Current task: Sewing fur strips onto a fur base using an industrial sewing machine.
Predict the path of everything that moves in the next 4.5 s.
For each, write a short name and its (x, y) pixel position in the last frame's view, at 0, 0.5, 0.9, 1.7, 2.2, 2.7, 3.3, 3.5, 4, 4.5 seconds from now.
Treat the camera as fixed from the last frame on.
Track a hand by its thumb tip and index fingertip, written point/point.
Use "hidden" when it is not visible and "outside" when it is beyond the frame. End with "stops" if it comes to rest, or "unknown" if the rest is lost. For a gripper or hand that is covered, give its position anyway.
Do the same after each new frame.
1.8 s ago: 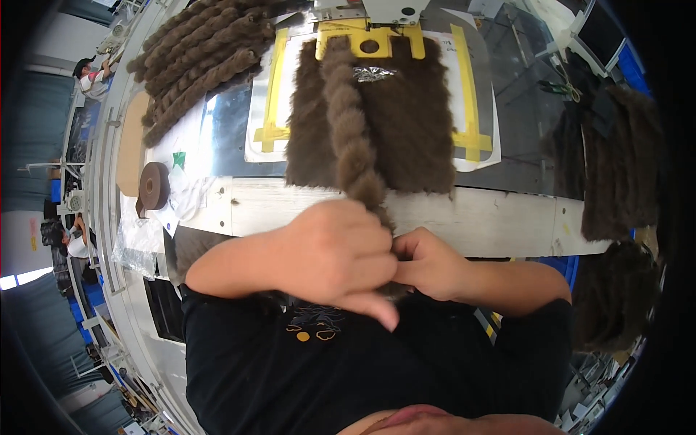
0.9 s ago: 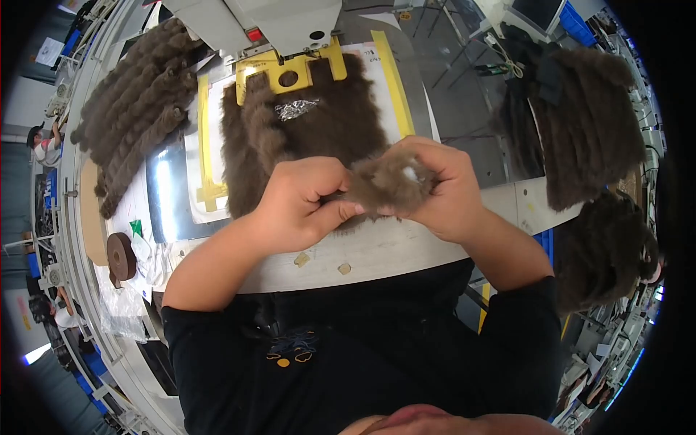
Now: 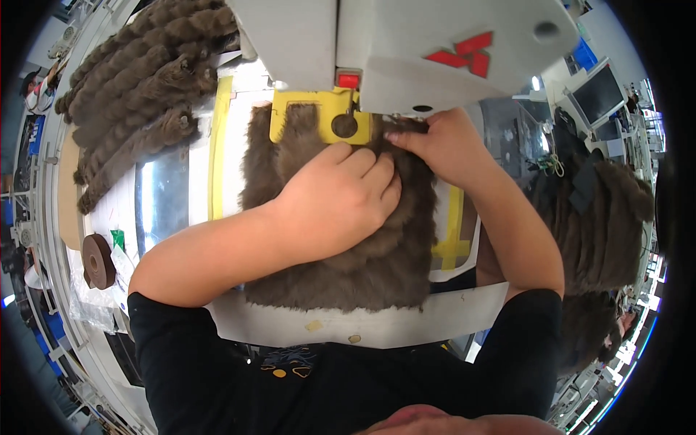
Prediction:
twisted brown fur strip: (353, 266) (358, 256) (358, 252) (355, 251) (361, 252) (348, 247) (347, 252) (347, 253) (353, 249) (355, 253)
left hand: (365, 205)/(383, 178) (367, 182)/(386, 147) (366, 159)/(378, 136) (364, 157)/(373, 145) (366, 158)/(379, 140) (359, 151)/(375, 131) (359, 158)/(372, 139) (359, 160)/(367, 141) (363, 159)/(375, 141) (365, 160)/(377, 139)
right hand: (390, 129)/(392, 119) (390, 129)/(392, 110) (393, 120)/(399, 98) (397, 110)/(403, 92) (430, 148)/(429, 136) (419, 143)/(403, 136) (415, 149)/(405, 143) (415, 148)/(401, 138) (420, 145)/(413, 146) (431, 142)/(407, 132)

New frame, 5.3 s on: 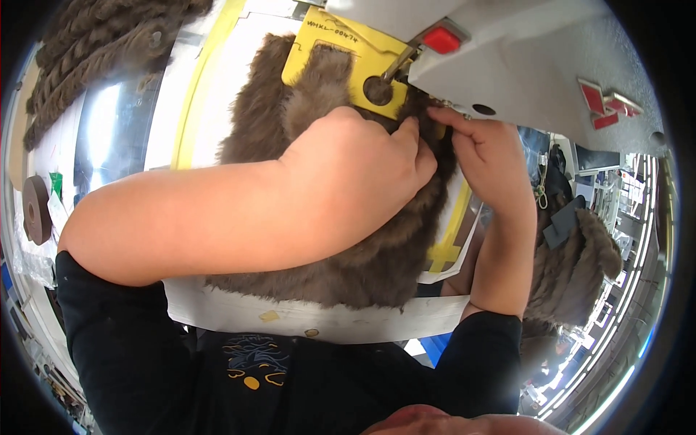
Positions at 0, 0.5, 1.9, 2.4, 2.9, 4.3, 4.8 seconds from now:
twisted brown fur strip: (364, 250) (363, 234) (350, 219) (348, 230) (347, 252) (371, 248) (412, 276)
brown fur panel with black strap: (348, 248) (348, 248) (334, 202) (330, 207) (327, 225) (361, 222) (393, 229)
left hand: (373, 172)/(406, 146) (372, 155)/(408, 125) (356, 134)/(383, 112) (362, 135)/(384, 120) (350, 161)/(375, 144) (376, 210)/(383, 181) (374, 269)/(379, 265)
right hand: (461, 134)/(435, 117) (463, 113)/(456, 100) (435, 143)/(411, 117) (436, 143)/(412, 121) (435, 162)/(409, 146) (463, 182)/(449, 161) (465, 208)/(473, 181)

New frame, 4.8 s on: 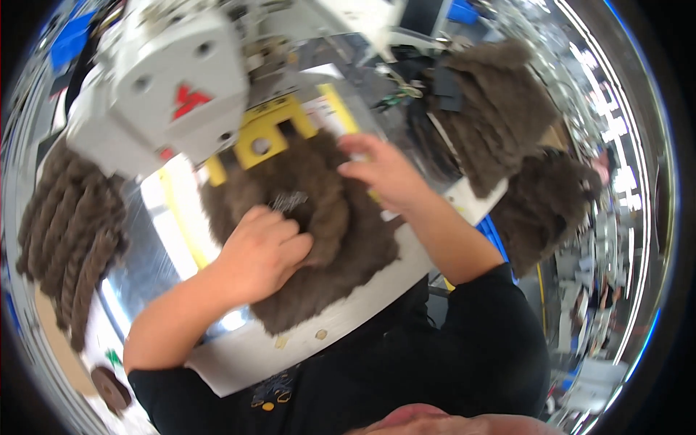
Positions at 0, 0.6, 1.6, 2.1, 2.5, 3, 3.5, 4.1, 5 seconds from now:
twisted brown fur strip: (321, 245) (381, 224) (506, 99) (523, 113) (531, 107) (508, 61) (535, 68) hidden hidden
brown fur panel with black strap: (304, 228) (344, 192) (488, 104) (491, 115) (489, 112) (497, 102) (503, 111) stops
left hand: (304, 261)/(296, 256) (319, 298)/(335, 259) (304, 258)/(309, 213) (304, 255)/(313, 212) (303, 255)/(312, 212) (306, 257)/(316, 214) (297, 254)/(303, 213) (117, 408)/(116, 411) (216, 403)/(213, 410)
right hand: (342, 169)/(340, 146) (417, 152)/(396, 131) (510, 60)/(516, 54) (566, 67)/(561, 58) (572, 42)/(573, 30) (535, 73)/(531, 51) (442, 96)/(438, 72) (357, 162)/(346, 156) (356, 163)/(348, 158)

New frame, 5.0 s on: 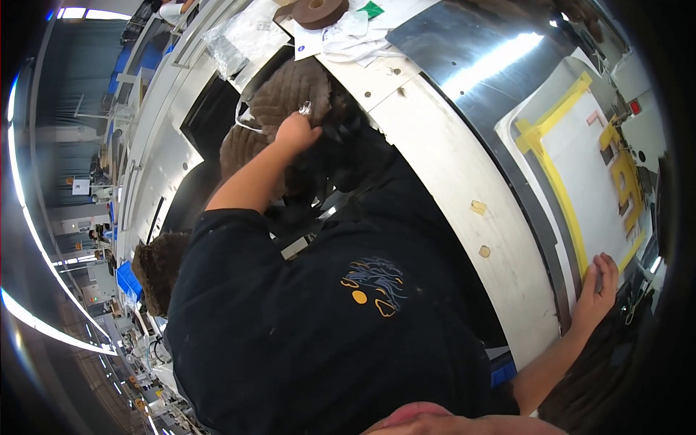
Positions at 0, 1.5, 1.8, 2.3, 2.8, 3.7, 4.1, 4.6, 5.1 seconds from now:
brown fur panel with black strap: (291, 100) (629, 245) (563, 288) (579, 308) (532, 246) (527, 263) (526, 248) (548, 233) (556, 238)
left hand: (318, 130)/(305, 127) (551, 44)/(563, 42) (620, 80)/(654, 165) (617, 233)/(641, 262) (540, 168)/(567, 159) (584, 178)/(582, 180) (566, 115)/(564, 104) (600, 98)/(596, 82) (573, 166)/(567, 137)
right hand: (596, 269)/(598, 260) (612, 309)/(635, 332) (628, 288)/(629, 302) unknown

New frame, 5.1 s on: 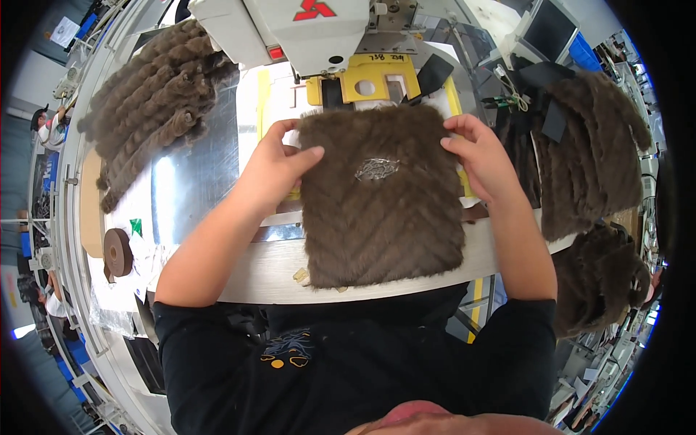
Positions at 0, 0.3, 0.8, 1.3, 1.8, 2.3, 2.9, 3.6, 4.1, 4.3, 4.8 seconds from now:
brown fur panel with black strap: (381, 196) (385, 200) (381, 167) (390, 129) (385, 126) (349, 142) (349, 151) (353, 139) (348, 151) (370, 160) (370, 160)
twisted brown fur strip: (141, 152) (141, 152) (141, 152) (141, 152) (141, 152) (141, 152) (141, 152) (141, 152) (141, 152) (141, 152) (199, 147)
left hand: (319, 152)/(302, 132) (329, 152)/(323, 122) (306, 132)/(295, 112) (297, 119)/(291, 96) (292, 126)/(290, 118) (310, 127)/(303, 109) (306, 124)/(304, 100) (302, 120)/(300, 107) (301, 119)/(294, 106) (206, 123)/(202, 107) (207, 147)/(207, 119)
right hand: (444, 138)/(444, 121) (445, 168)/(444, 147) (427, 128)/(429, 107) (425, 113)/(425, 94) (419, 120)/(419, 97) (435, 119)/(432, 95) (443, 120)/(436, 96) (436, 117)/(429, 89) (438, 117)/(430, 89) (432, 114)/(425, 87) (421, 125)/(419, 74)

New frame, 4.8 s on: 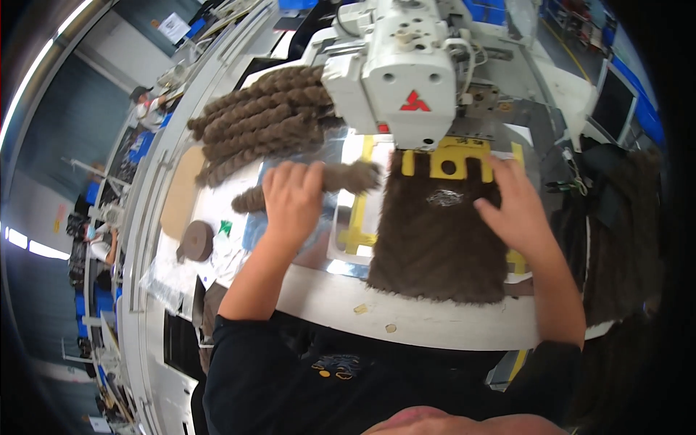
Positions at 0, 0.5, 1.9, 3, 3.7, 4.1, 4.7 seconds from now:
twisted brown fur strip: (304, 183) (432, 182) (443, 227) (431, 215) (407, 242) (413, 268) (418, 255)
left hand: (310, 184)/(315, 162) (387, 183)/(394, 167) (415, 255)/(416, 214) (400, 207)/(385, 148) (398, 187)/(383, 191) (426, 241)/(432, 216) (449, 215)/(450, 191)
right hand: (486, 202)/(490, 156) (538, 205)/(538, 196) (454, 246)/(456, 231) (436, 241)/(444, 227) (402, 256)/(413, 211) (434, 239)/(440, 215) (457, 177)/(464, 184)

